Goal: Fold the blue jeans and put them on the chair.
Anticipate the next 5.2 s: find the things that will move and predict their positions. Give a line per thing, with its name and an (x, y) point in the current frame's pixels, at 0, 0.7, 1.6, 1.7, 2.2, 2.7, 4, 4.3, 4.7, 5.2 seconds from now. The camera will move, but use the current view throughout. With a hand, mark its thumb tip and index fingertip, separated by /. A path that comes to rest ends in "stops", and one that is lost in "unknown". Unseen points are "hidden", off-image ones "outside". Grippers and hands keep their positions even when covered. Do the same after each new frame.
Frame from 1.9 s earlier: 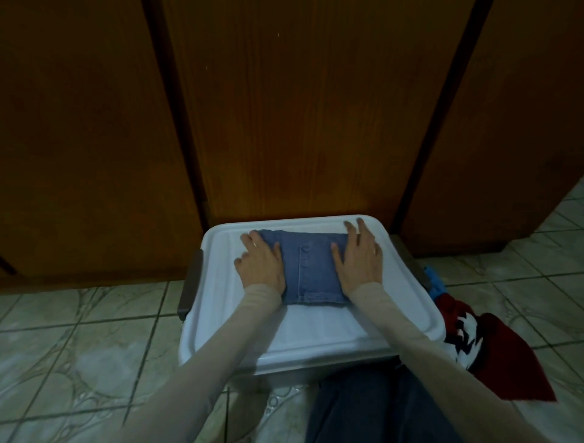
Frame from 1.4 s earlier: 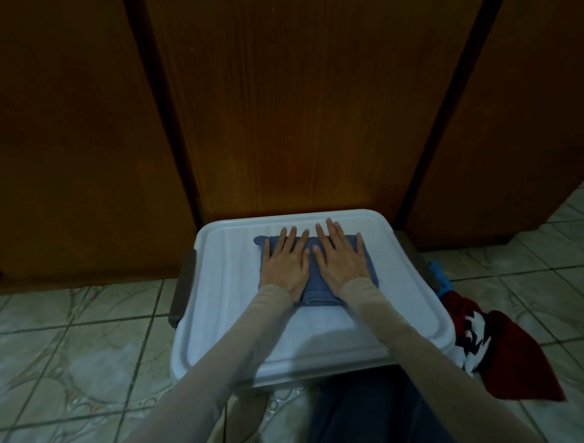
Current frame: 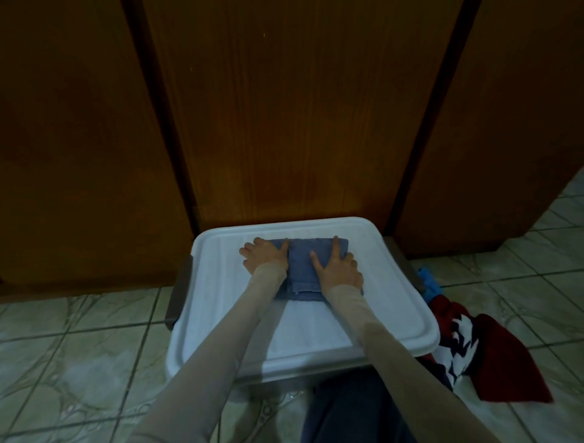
folded blue jeans: (306, 269) (305, 268) (348, 256) (374, 251) outside hidden hidden hidden hidden hidden
left hand: (286, 238)/(258, 244) (261, 237)/(250, 235) (329, 233)/(295, 218) (353, 227)/(318, 208) outside unknown
right hand: (312, 251)/(339, 234) (312, 252)/(338, 234) (362, 237)/(391, 220) (389, 231)/(421, 212) outside unknown

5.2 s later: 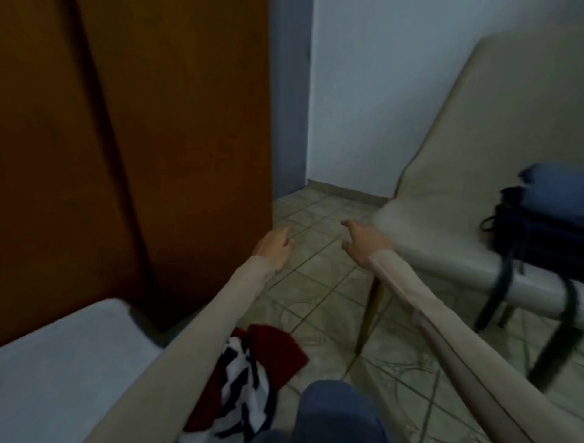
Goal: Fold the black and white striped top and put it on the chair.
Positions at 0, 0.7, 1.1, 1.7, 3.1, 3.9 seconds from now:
black and white striped top with red collar: (241, 391) (231, 377) (232, 376) (237, 288) (237, 264) (145, 292)
left hand: (292, 237)/(291, 228) (217, 353)/(225, 341) (226, 342)/(225, 338) (232, 223)/(232, 227) (222, 230)/(206, 207) (177, 197)/(178, 188)
right hand: (343, 239)/(343, 219) (247, 359)/(249, 350) (250, 348)/(247, 342) (269, 232)/(274, 235) (277, 156)/(259, 168) (186, 229)/(193, 216)

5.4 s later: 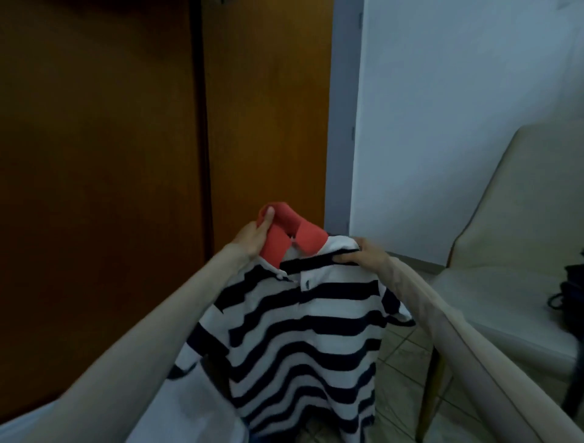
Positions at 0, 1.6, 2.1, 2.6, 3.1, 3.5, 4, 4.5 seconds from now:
black and white striped top with red collar: (306, 338) (80, 418) outside outside outside outside outside outside
left hand: (276, 207)/(278, 235) (18, 290)/(15, 301) outside outside outside outside stops
right hand: (334, 260)/(334, 249) (105, 295)/(115, 296) outside/(103, 429) outside/(104, 422) outside outside outside outside

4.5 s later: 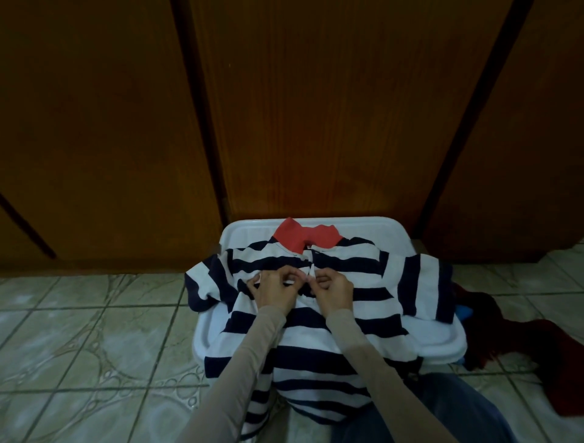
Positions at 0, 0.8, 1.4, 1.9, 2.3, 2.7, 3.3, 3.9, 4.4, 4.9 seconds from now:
left hand: (305, 272)/(304, 278) (305, 269)/(305, 276) (304, 274)/(302, 279) (311, 278)/(304, 275) (302, 280)/(301, 263) (293, 284)/(299, 270) (305, 260)/(305, 265) (304, 260)/(308, 265) (306, 261)/(307, 266) (310, 261)/(314, 267)
right hand: (310, 277)/(313, 277) (306, 278)/(310, 279) (305, 280)/(309, 283) (310, 276)/(308, 280) (314, 282)/(309, 261) (320, 276)/(318, 257) (320, 268)/(331, 272) (314, 267)/(317, 276) (315, 274)/(313, 270) (311, 271)/(313, 271)

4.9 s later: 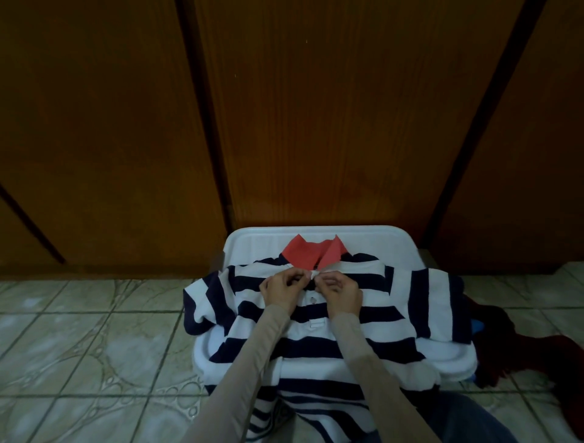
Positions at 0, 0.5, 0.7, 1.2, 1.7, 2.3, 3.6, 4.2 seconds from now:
black and white striped top with red collar: (314, 343) (314, 343) (313, 343) (314, 343) (316, 343) (320, 353) stops
left hand: (313, 271)/(317, 276) (315, 272)/(312, 280) (312, 274)/(311, 281) (305, 278)/(304, 276) (302, 282)/(301, 261) (300, 287)/(298, 266) (274, 262)/(275, 272) (275, 279)/(278, 273)
right hand: (315, 280)/(316, 280) (314, 283)/(316, 284) (316, 282)/(316, 284) (317, 279)/(315, 281) (326, 286)/(339, 263) (339, 288)/(344, 264) (344, 276)/(352, 271) (343, 278)/(347, 271)

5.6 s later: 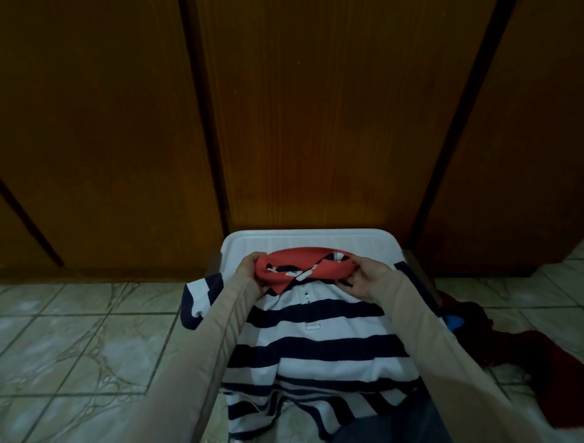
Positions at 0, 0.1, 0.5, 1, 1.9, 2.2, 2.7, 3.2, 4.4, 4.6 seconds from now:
black and white striped top with red collar: (315, 345) (315, 346) (316, 344) (316, 345) (316, 343) (317, 343) (316, 346) (315, 344) (316, 323) (319, 315)
left hand: (269, 256)/(276, 259) (268, 252)/(279, 259) (291, 253)/(280, 259) (273, 253)/(278, 250) (286, 236)/(289, 239) (286, 236)/(289, 240) (282, 258)/(280, 259) (289, 231)/(290, 229) (303, 271)/(299, 248) (302, 261)/(300, 241)
right hand: (340, 257)/(333, 259) (339, 252)/(333, 259) (344, 246)/(342, 254) (340, 262)/(335, 245) (338, 284)/(334, 277) (344, 279)/(343, 258) (326, 253)/(328, 262) (344, 259)/(357, 253) (333, 271)/(353, 252) (332, 263)/(350, 243)

